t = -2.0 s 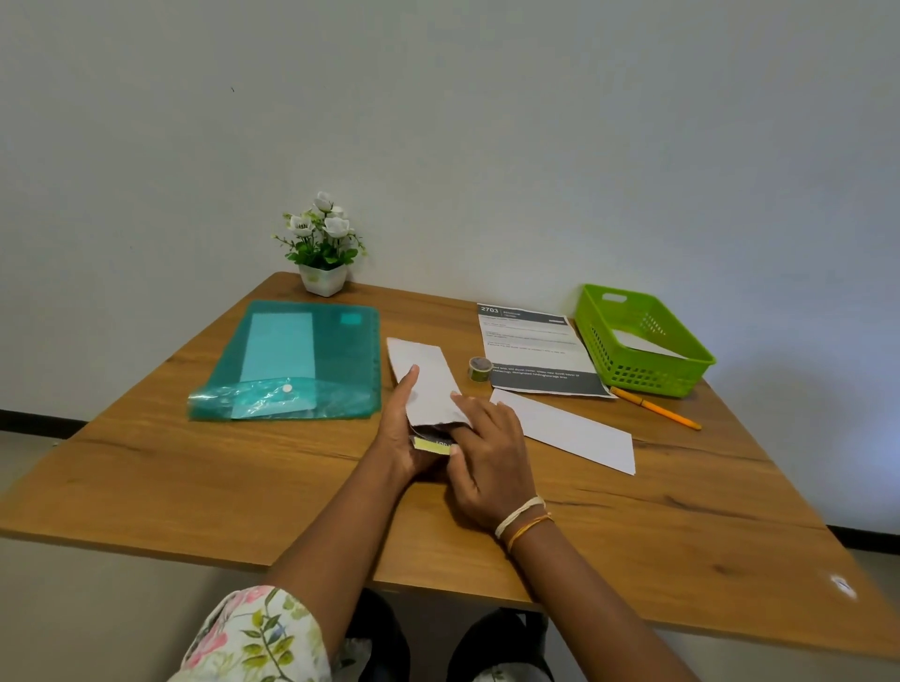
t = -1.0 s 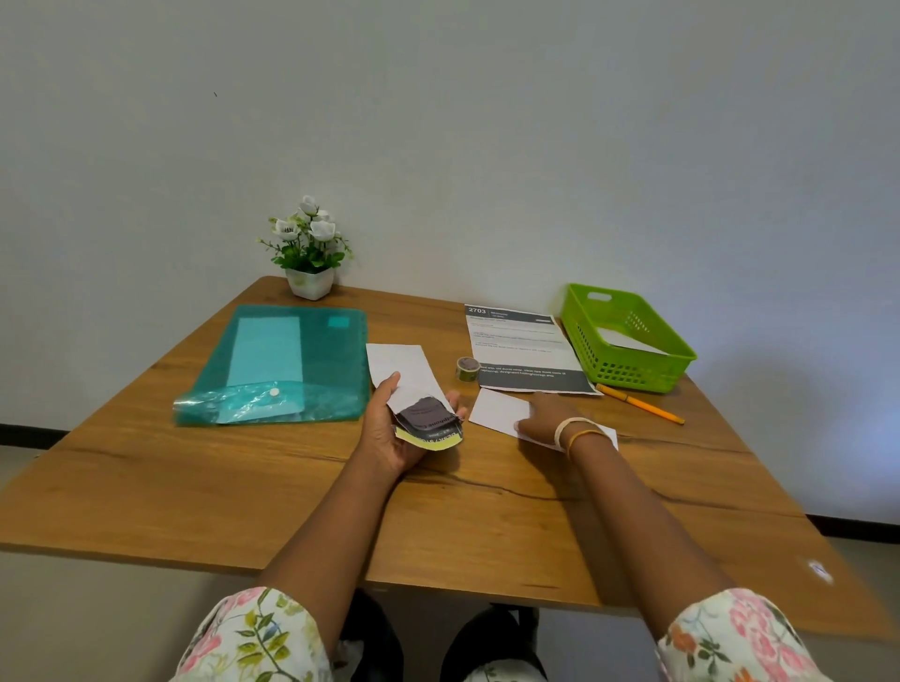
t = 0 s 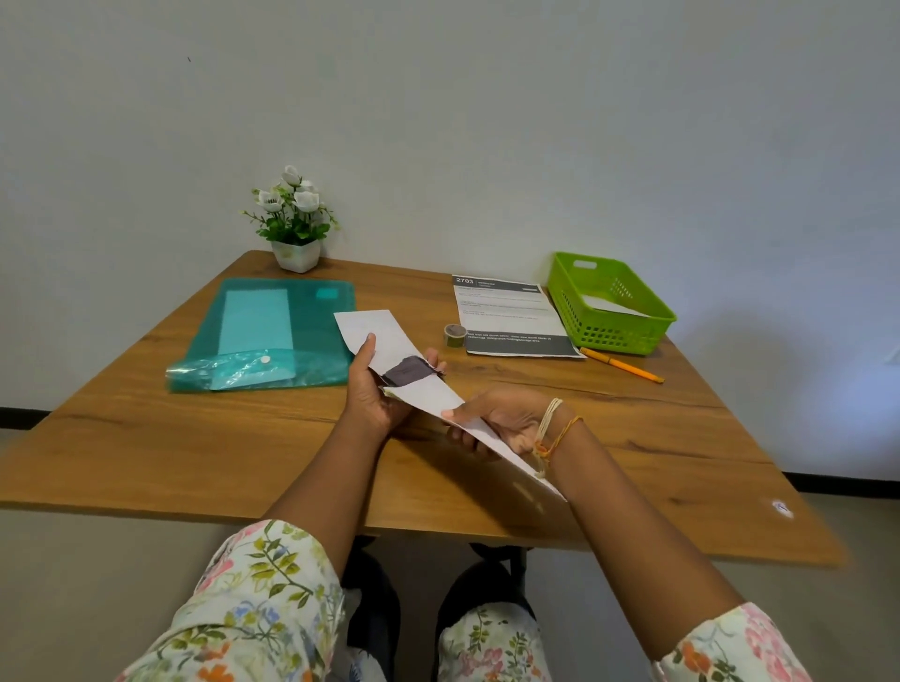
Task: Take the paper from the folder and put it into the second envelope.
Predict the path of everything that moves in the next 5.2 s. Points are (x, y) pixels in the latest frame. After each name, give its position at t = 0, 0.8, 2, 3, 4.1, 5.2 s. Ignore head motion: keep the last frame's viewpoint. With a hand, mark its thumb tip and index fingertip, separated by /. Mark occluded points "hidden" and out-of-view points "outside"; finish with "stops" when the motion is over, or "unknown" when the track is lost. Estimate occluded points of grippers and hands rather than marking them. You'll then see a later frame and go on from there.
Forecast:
white envelope: (385, 346) (384, 347) (386, 355) (395, 350) (425, 362) (431, 363)
folded white paper: (471, 426) (432, 458) (410, 395) hidden hidden hidden
left hand: (389, 330)/(412, 344) (385, 335)/(420, 350) (389, 338)/(412, 350) (431, 380)/(427, 364) (462, 385)/(452, 387) (473, 409)/(482, 396)
right hand: (445, 425)/(447, 430) (425, 436)/(423, 430) (409, 406)/(412, 381) (462, 390)/(468, 382) (493, 388)/(492, 375) (493, 398)/(508, 391)

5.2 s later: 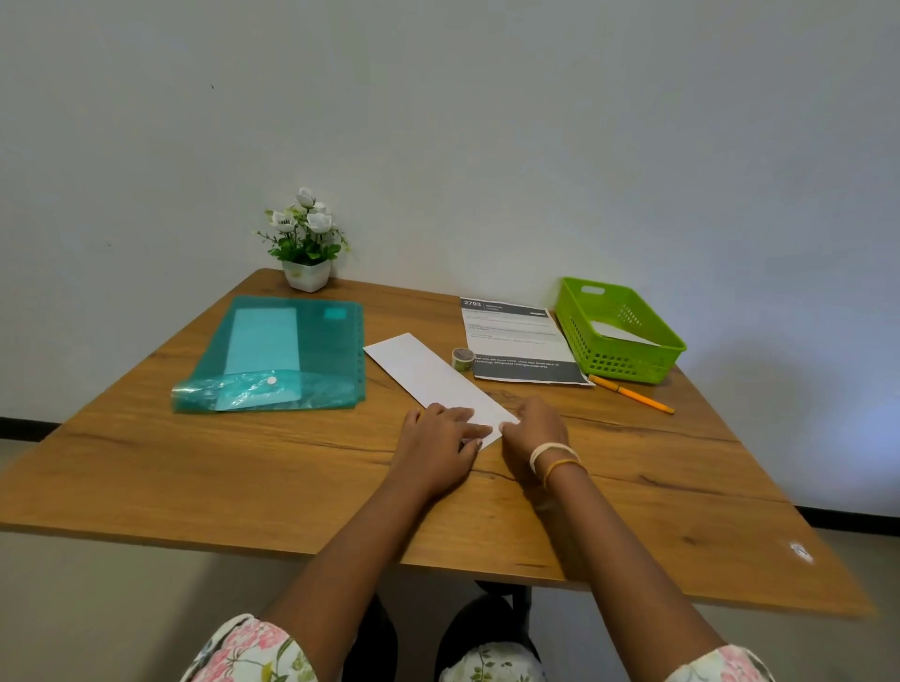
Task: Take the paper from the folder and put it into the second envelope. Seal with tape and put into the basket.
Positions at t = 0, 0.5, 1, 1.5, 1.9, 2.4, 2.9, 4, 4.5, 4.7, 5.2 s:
white envelope: (439, 385) (448, 385) (487, 404) (475, 417) (462, 423) (456, 426) stops
small roll of tape: (463, 359) (463, 359) (463, 359) (463, 359) (463, 359) (463, 358) (438, 383) (441, 389) (440, 392) (440, 392) (439, 368)
left hand: (480, 433)/(490, 420) (471, 420)/(467, 389) (398, 373)/(364, 361) (422, 401)/(411, 388) (454, 410)/(454, 393) (452, 406)/(450, 390) (438, 393)/(437, 386) (444, 404)/(447, 389) (437, 412)/(443, 393) (439, 411)/(442, 398) (440, 381)/(437, 367)
right hand: (501, 422)/(517, 415) (522, 417)/(523, 401) (602, 416)/(584, 401) (572, 443)/(555, 439) (545, 418)/(530, 424) (469, 367)/(461, 361) (439, 401)/(437, 393) (449, 398)/(451, 377) (455, 398)/(454, 392) (457, 399)/(457, 396) (477, 386)/(480, 383)

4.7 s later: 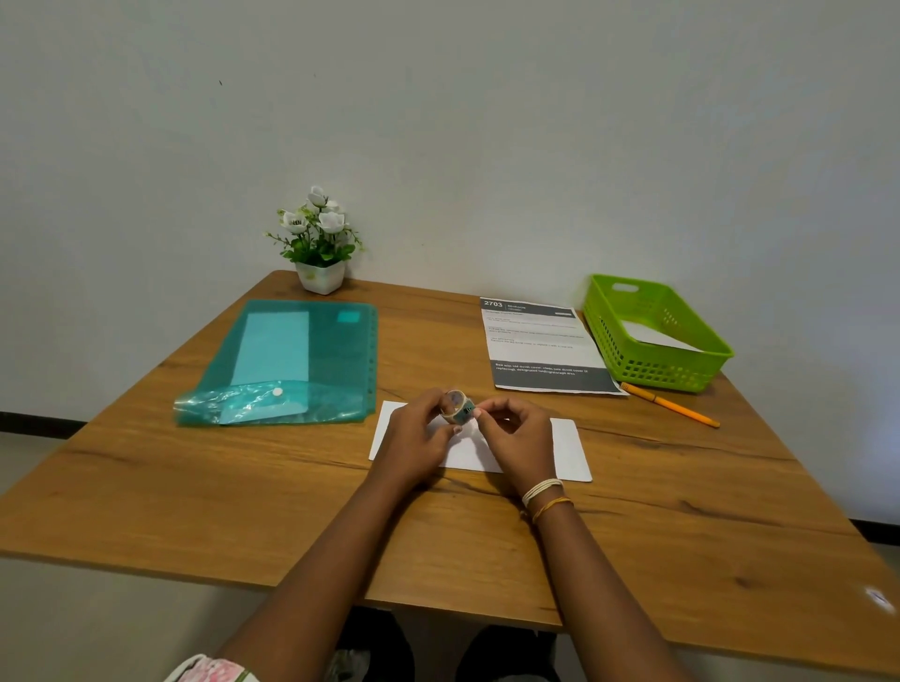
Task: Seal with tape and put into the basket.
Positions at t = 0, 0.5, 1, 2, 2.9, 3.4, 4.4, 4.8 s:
white envelope: (475, 447) (475, 447) (475, 447) (503, 440) (508, 440) (508, 439) (477, 451) (491, 492)
small roll of tape: (457, 408) (456, 380) (454, 382) (443, 385) stops
stamp-like piece of tape: hidden (489, 395) (509, 390) (562, 421) (560, 424) (558, 421) (554, 416) (537, 408)
left hand: (456, 426)/(460, 413) (458, 392)/(455, 377) (460, 394)/(451, 356) (509, 439)/(505, 409) (508, 440)/(504, 409) (508, 440)/(503, 409) (526, 460)/(502, 412) (527, 444)/(487, 423)
right hand: (476, 413)/(476, 410) (499, 399)/(502, 396) (514, 393)/(519, 387) (568, 418)/(567, 419) (559, 428)/(567, 419) (534, 440)/(554, 409) (562, 443)/(554, 410) (558, 434)/(564, 421)

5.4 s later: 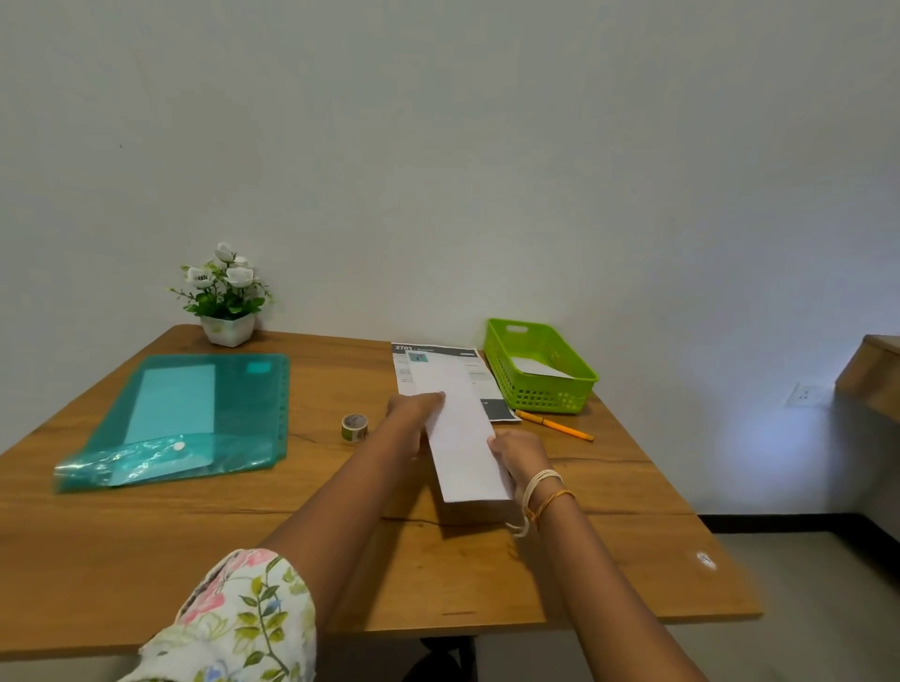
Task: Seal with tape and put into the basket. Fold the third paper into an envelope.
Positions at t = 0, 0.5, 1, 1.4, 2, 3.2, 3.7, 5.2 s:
white envelope: (461, 426) (511, 346) (544, 361) stops
printed sheet with dark bands: (470, 371) (470, 371) (470, 371) (470, 371) (470, 371) (418, 389) (418, 443) (432, 460)
stamp-like piece of tape: (418, 357) (485, 288) hidden hidden hidden hidden hidden hidden
left hand: (450, 401)/(435, 411) (520, 404)/(521, 402) (543, 373)/(537, 371) (531, 374)/(528, 372) (464, 412)/(472, 407) (362, 439)/(373, 427) (317, 409)/(337, 409) (338, 429)/(340, 403)
right hand: (492, 446)/(487, 449) (544, 395)/(531, 382) (563, 368)/(568, 361) (562, 381)/(569, 375) (511, 415)/(507, 402) (452, 426)/(441, 420) (512, 460)/(501, 456) (422, 468)/(428, 445)

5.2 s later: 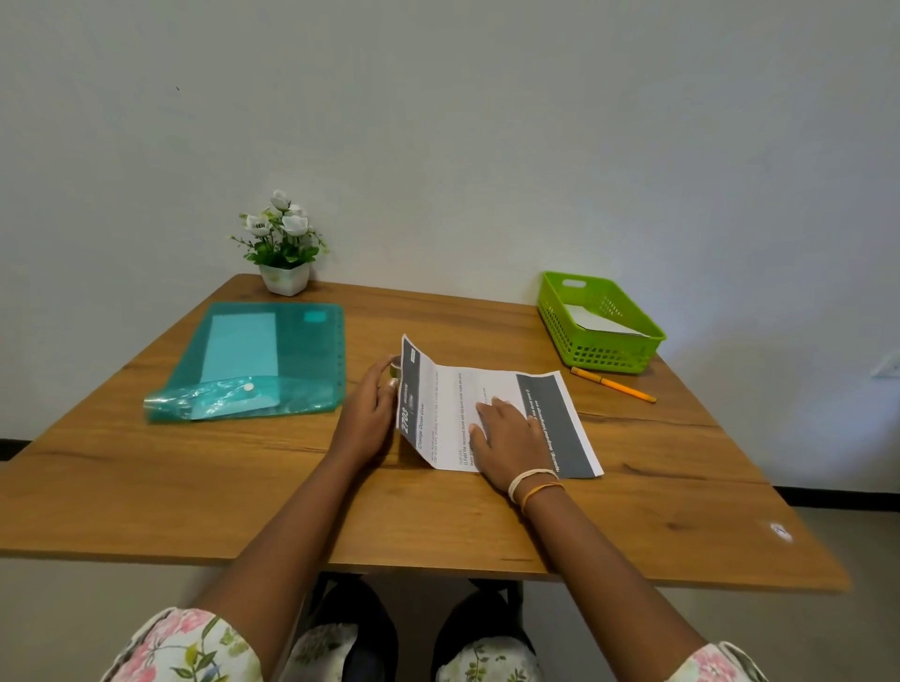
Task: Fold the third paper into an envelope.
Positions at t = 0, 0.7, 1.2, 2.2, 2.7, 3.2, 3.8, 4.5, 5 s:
printed sheet with dark bands: (485, 415) (496, 420) (489, 411) (489, 419) (492, 413) (486, 406) (487, 402) (493, 440) (465, 431)
left hand: (393, 380)/(394, 355) (436, 424)/(442, 412) (433, 415)/(419, 394) (467, 428)/(471, 407) (464, 431)/(466, 410) (451, 420)/(452, 402) (439, 412)/(436, 388) (461, 423)/(463, 389) (455, 421)/(454, 390)
right hand: (475, 422)/(480, 400) (501, 404)/(496, 393) (464, 432)/(470, 404) (494, 405)/(486, 413) (488, 422)/(502, 408) (456, 445)/(481, 412) (479, 434)/(480, 418) (536, 435)/(521, 421) (503, 421)/(515, 395)

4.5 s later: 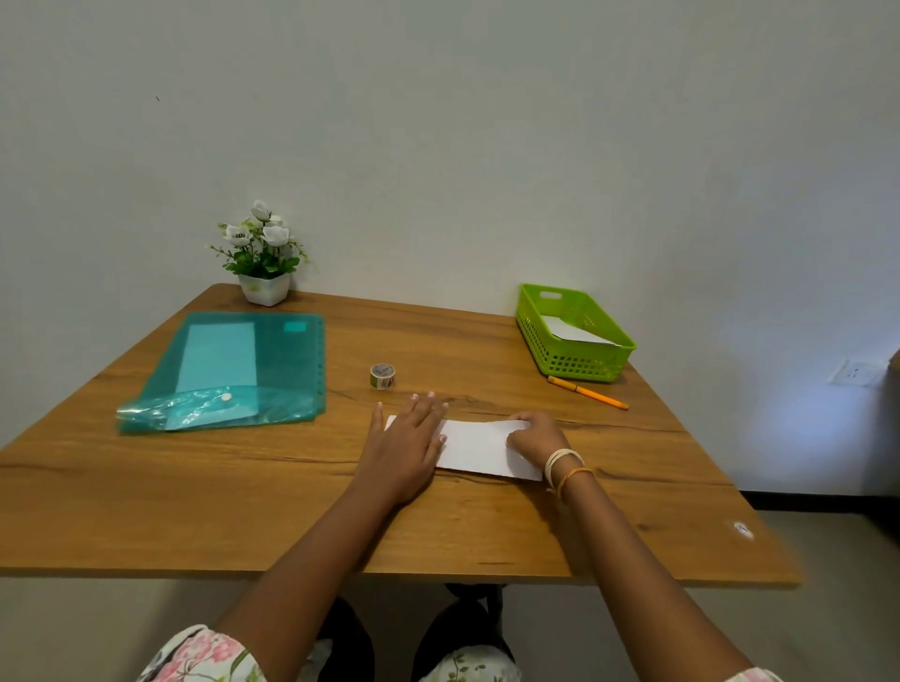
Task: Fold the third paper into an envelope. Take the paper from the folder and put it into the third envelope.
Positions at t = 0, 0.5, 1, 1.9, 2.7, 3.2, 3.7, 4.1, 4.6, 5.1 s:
printed sheet with dark bands: (472, 446) (445, 438) (442, 431) (429, 429) (439, 409) stops
teal plastic folder: (238, 371) (238, 371) (238, 371) (238, 371) (238, 371) (238, 371) (273, 363) (280, 369) (288, 365) (301, 365)
left hand: (441, 430)/(444, 397) (436, 429)/(435, 398) (435, 430)/(428, 398) (392, 426)/(382, 396) (370, 434)/(373, 410) (280, 423)/(270, 399) (250, 407)/(250, 381) (254, 429)/(256, 428) (252, 430)/(230, 394) (251, 421)/(236, 381)
right hand: (515, 441)/(500, 428) (482, 428)/(494, 403) (486, 424)/(497, 394) (471, 429)/(479, 404) (432, 422)/(444, 395) (300, 406)/(309, 376) (352, 405)/(334, 390) (321, 433)/(340, 426) (313, 423)/(316, 407) (299, 401)/(304, 370)

